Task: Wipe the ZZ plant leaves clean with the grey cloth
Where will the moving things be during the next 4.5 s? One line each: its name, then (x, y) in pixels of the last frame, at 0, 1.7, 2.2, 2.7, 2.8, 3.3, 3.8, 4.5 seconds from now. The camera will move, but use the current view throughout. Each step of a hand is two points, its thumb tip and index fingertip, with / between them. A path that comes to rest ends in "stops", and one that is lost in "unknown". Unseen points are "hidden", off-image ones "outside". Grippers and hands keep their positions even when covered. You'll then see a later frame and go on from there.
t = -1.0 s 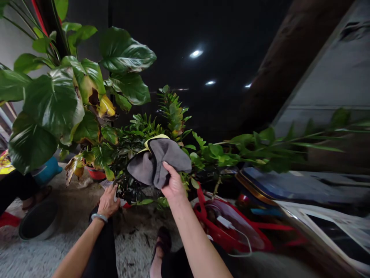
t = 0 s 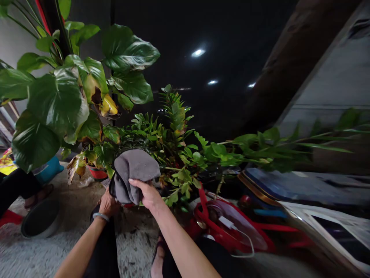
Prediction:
grey and yellow cloth: (134, 175) (164, 168) (132, 170) (127, 176) (132, 183) (151, 179) (152, 171) (146, 218)
right hand: (129, 181)/(133, 177) (155, 172)/(159, 171) (128, 185)/(134, 179) (124, 187)/(128, 181) (131, 188)/(133, 187) (152, 179)/(154, 178) (148, 176)/(150, 175) (147, 223)/(149, 213)

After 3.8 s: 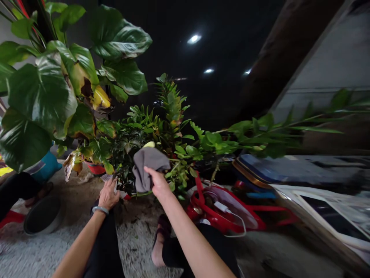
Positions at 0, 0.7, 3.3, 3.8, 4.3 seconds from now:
grey and yellow cloth: (149, 164) (145, 210) (167, 222) (153, 214) hidden
left hand: (117, 191)/(118, 179) (119, 194)/(121, 185) (137, 197)/(145, 198) (140, 197)/(147, 198) (140, 203)/(145, 203)
right hand: (145, 170)/(147, 169) (146, 215)/(147, 205) (174, 223)/(178, 220) (159, 223)/(159, 219) unknown

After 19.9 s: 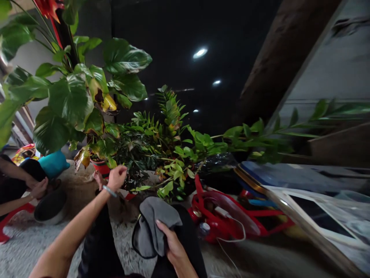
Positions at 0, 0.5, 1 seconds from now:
grey and yellow cloth: (155, 225) (156, 217) (153, 220)
left hand: (124, 174)/(128, 173) (137, 146)/(132, 141) (131, 157)/(130, 152)

